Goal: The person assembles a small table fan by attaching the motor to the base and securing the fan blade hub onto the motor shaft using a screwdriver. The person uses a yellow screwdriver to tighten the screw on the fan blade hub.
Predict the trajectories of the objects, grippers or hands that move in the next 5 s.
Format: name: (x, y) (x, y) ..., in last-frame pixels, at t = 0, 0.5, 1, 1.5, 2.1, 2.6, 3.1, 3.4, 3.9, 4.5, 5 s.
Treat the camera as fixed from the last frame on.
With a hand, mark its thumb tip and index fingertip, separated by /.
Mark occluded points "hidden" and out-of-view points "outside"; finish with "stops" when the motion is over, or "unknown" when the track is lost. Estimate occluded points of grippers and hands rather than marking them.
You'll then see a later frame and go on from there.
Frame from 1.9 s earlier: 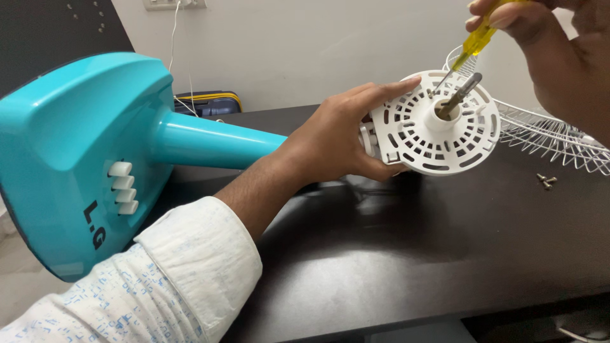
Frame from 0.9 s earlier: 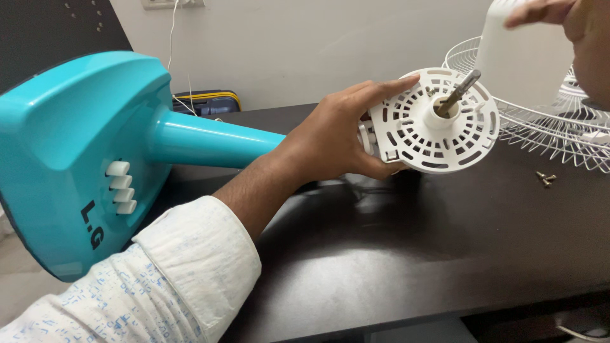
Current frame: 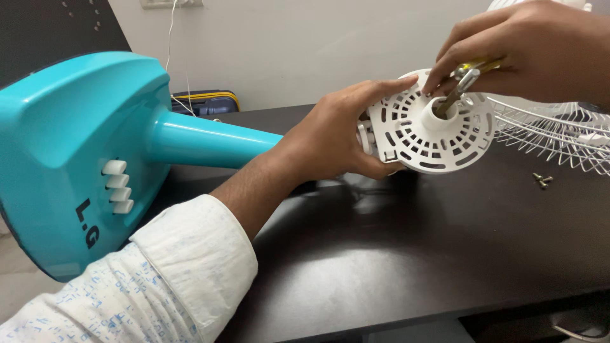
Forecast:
yellow screwdriver: (484, 66) (496, 45) (489, 59) (481, 68) (465, 66) (464, 55) (451, 57) (454, 61) (454, 58) (452, 64) (448, 72)
small metal screw: (428, 92) (433, 80) (427, 90) (424, 89) hidden hidden hidden hidden hidden hidden hidden
left hand: (398, 166)/(418, 76) (397, 168)/(417, 77) (399, 168)/(416, 79) (398, 167)/(415, 78) (394, 166)/(410, 76) (398, 165)/(404, 79) stops
right hand: (458, 92)/(435, 79) (461, 72)/(444, 68) (466, 87)/(438, 77) (454, 96)/(435, 83) (442, 96)/(440, 74) (444, 95)/(437, 76) (438, 91)/(435, 80) (447, 94)/(435, 79) (440, 92)/(433, 75) stops

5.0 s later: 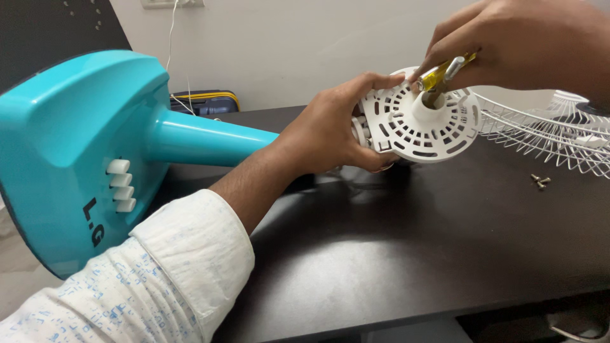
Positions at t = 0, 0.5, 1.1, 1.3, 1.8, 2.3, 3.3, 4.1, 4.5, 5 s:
fan motor head with white slotted plate: (420, 114) (417, 112) (416, 109) (420, 110) (436, 154) (435, 158) (435, 158) (435, 166) (433, 164) (425, 162)
teal table fan base: (105, 152) (86, 151) (88, 153) (96, 150) (100, 153) (105, 158) (105, 158) (122, 159) (126, 154) (119, 153)
yellow screwdriver: (446, 71) (443, 55) (432, 57) (439, 56) (469, 40) (544, 125) (585, 133) (493, 198) stops
left hand: (391, 162)/(399, 78) (392, 143)/(394, 79) (424, 131)/(393, 76) (422, 139)/(394, 73) (406, 196)/(453, 113) (377, 127)/(369, 101) (347, 148)/(332, 150) (377, 171)/(362, 137) (373, 173)/(364, 149) (369, 172)/(358, 149)
right hand: (439, 92)/(429, 78) (428, 72)/(415, 62) (424, 70)/(404, 67) (423, 66)/(409, 65) (444, 49)/(440, 58) (509, 146)/(511, 123) (540, 149)/(551, 90) (448, 93)/(442, 101) (452, 106)/(443, 111) (429, 141)/(441, 117)

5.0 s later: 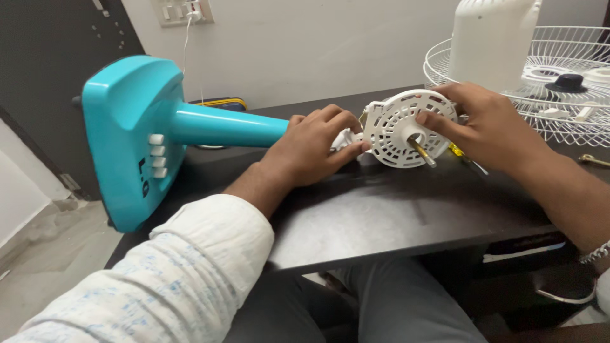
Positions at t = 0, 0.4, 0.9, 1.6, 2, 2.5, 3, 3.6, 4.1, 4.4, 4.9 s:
fan motor head with white slotted plate: (410, 130) (415, 129) (433, 115) (420, 134) (420, 117) (407, 103) (407, 103) (412, 102) (410, 102) (407, 99) (403, 102)
teal table fan base: (145, 133) (140, 135) (119, 137) (127, 138) (130, 136) (128, 139) (128, 140) (143, 136) (142, 135) (145, 136) (145, 139)
left hand: (365, 150)/(354, 131) (355, 169)/(360, 130) (365, 136)/(366, 103) (360, 166)/(367, 114) (361, 150)/(368, 97) (361, 123)/(356, 99) (392, 97)/(356, 86) (387, 154)/(397, 67) (404, 145)/(392, 74) (407, 140)/(393, 71) (389, 149)/(393, 83)
right hand: (419, 119)/(431, 98) (436, 113)/(447, 88) (459, 92)/(460, 84) (434, 92)/(451, 93) (442, 73)/(439, 74) (426, 128)/(451, 64) (405, 152)/(410, 106) (411, 164)/(402, 109) (416, 160)/(400, 113) (414, 160)/(403, 107) (415, 157)/(405, 114)

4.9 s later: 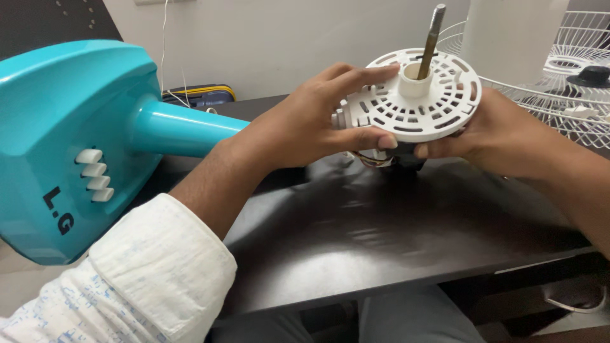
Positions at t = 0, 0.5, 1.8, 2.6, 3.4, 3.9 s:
white wire fan grille: (564, 86) (564, 86) (564, 86) (572, 79) (566, 70) (565, 68)
white plastic motor cover: (513, 36) (513, 36) (513, 36) (513, 36) (526, 28) (529, 24)
left hand: (391, 151)/(397, 72) (401, 154)/(399, 75) (385, 140)/(390, 73) stops
right hand: (418, 158)/(408, 108) (420, 152)/(413, 100) (586, 150)/(567, 142) (578, 126)/(595, 130) (546, 109)/(550, 98) (487, 123)/(482, 111)

